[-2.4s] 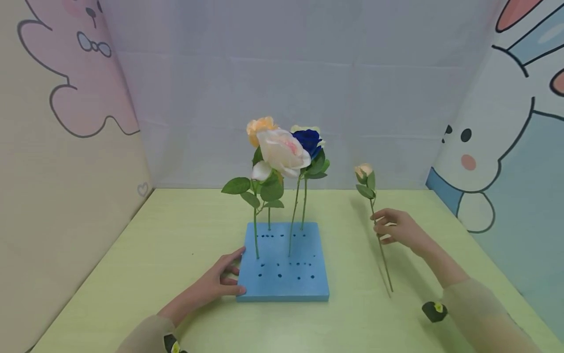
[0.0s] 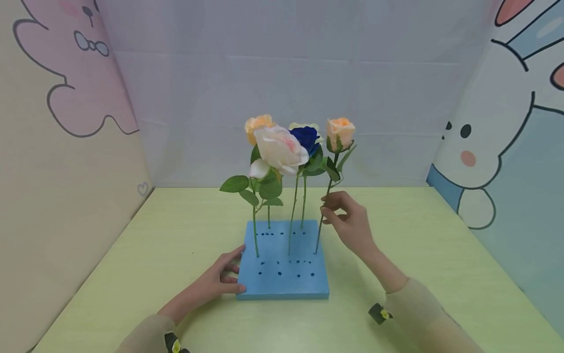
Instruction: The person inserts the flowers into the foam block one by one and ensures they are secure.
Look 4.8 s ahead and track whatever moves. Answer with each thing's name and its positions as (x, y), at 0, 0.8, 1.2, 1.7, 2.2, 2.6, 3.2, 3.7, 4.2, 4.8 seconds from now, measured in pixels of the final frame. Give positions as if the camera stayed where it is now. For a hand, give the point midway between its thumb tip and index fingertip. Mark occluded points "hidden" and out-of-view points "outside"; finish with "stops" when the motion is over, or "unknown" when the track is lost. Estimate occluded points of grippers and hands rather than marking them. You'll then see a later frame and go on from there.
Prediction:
peach rose with green stem: (332, 177) (332, 179) (331, 179) (329, 180) (327, 181) (320, 183) (327, 181) (326, 181) (331, 181) (332, 183)
right hand: (321, 206) (320, 207) (318, 209) (318, 211) (316, 213) (313, 214) (315, 214) stops

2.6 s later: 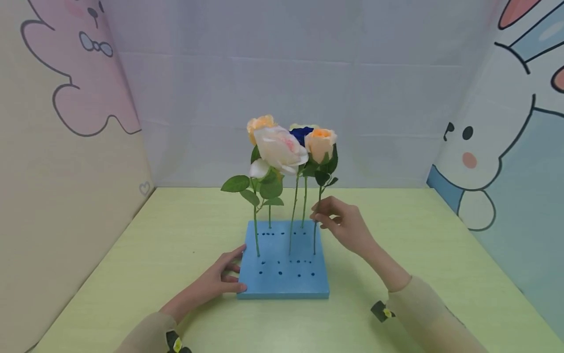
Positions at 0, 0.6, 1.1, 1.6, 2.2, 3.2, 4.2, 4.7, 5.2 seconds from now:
peach rose with green stem: (321, 183) (328, 181) (326, 182) (332, 182) (333, 183) (335, 184) (327, 184) (323, 184) (322, 185)

